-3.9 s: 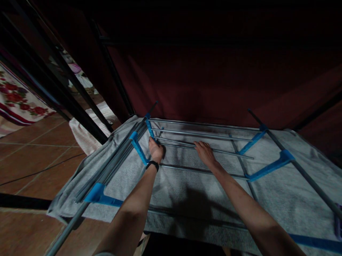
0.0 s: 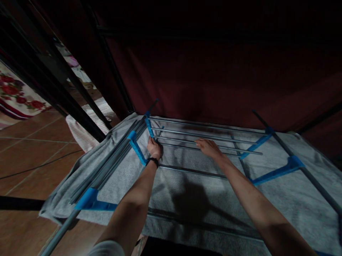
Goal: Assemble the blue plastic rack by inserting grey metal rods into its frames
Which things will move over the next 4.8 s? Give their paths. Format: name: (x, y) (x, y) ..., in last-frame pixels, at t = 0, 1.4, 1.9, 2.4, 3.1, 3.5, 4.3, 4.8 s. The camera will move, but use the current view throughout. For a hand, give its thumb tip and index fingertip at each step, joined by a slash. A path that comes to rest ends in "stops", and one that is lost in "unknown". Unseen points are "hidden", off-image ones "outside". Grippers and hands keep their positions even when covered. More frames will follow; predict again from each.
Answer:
grey metal rod: (205, 146) (204, 144) (204, 147) (202, 148) (197, 148) stops
blue plastic and grey metal rack: hidden (197, 173) (197, 171) (195, 170) (191, 170) stops
right hand: (197, 145)/(193, 144) (194, 144)/(195, 145) (199, 146)/(196, 140) (255, 159)/(245, 154) (246, 154)/(246, 151) (248, 158)/(250, 154) unknown

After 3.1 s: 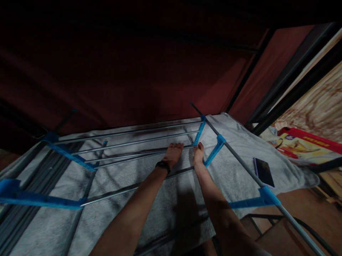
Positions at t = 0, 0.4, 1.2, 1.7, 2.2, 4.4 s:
left hand: (179, 150)/(184, 146) (181, 151)/(187, 149) (190, 147)/(191, 142) (194, 144)/(194, 141) (197, 141)/(194, 142) (195, 139)/(194, 139)

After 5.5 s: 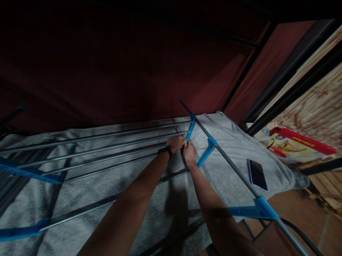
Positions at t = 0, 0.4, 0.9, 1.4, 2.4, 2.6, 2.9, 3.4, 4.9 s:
grey metal rod: (136, 159) (136, 159) (137, 160) (133, 162) (135, 161) (130, 164) (133, 164) (131, 166) (141, 160)
blue plastic and grey metal rack: (137, 191) (137, 190) (144, 186) (143, 188) (140, 188) (135, 192) (140, 191) (138, 193) (147, 190)
left hand: (187, 141)/(185, 142) (186, 144)/(185, 141) (114, 180)/(117, 172) (66, 195)/(57, 188) (70, 193)/(57, 187) (70, 194)/(57, 187) (69, 195)/(56, 188) (67, 194)/(57, 188) unknown

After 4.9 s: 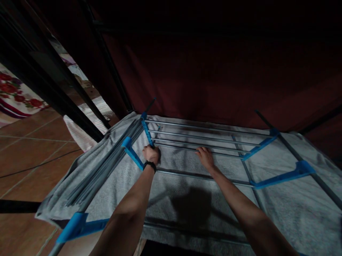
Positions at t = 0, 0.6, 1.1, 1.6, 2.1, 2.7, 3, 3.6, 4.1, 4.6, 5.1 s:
right hand: (197, 152)/(196, 151) (197, 154)/(196, 152) (196, 154)/(197, 154) (194, 154)/(197, 153) (194, 154)/(197, 154) (194, 154)/(197, 154) (194, 153)/(197, 154) (193, 153)/(196, 153) (205, 155)/(202, 153) (249, 165)/(249, 159) (247, 164)/(244, 158)

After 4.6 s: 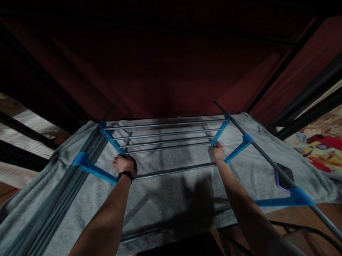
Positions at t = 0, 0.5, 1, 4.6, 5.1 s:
blue plastic and grey metal rack: (174, 170) (174, 170) (176, 170) (174, 160) (173, 163)
left hand: (128, 156)/(125, 157) (128, 156)/(126, 157) (129, 156)/(125, 157) (118, 166)/(117, 166) (118, 170)/(117, 170)
right hand: (217, 148)/(216, 143) (215, 147)/(213, 143) (214, 148)/(213, 144) (225, 153)/(223, 155) (221, 154)/(220, 156)

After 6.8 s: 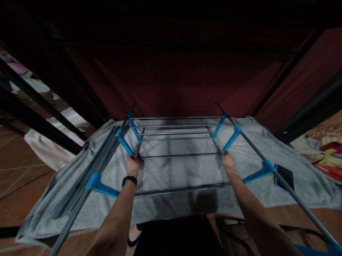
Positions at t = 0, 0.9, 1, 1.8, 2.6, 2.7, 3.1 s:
right hand: (223, 151)/(223, 154) (216, 166)/(220, 159) (214, 168)/(217, 161) (205, 171)/(213, 163) stops

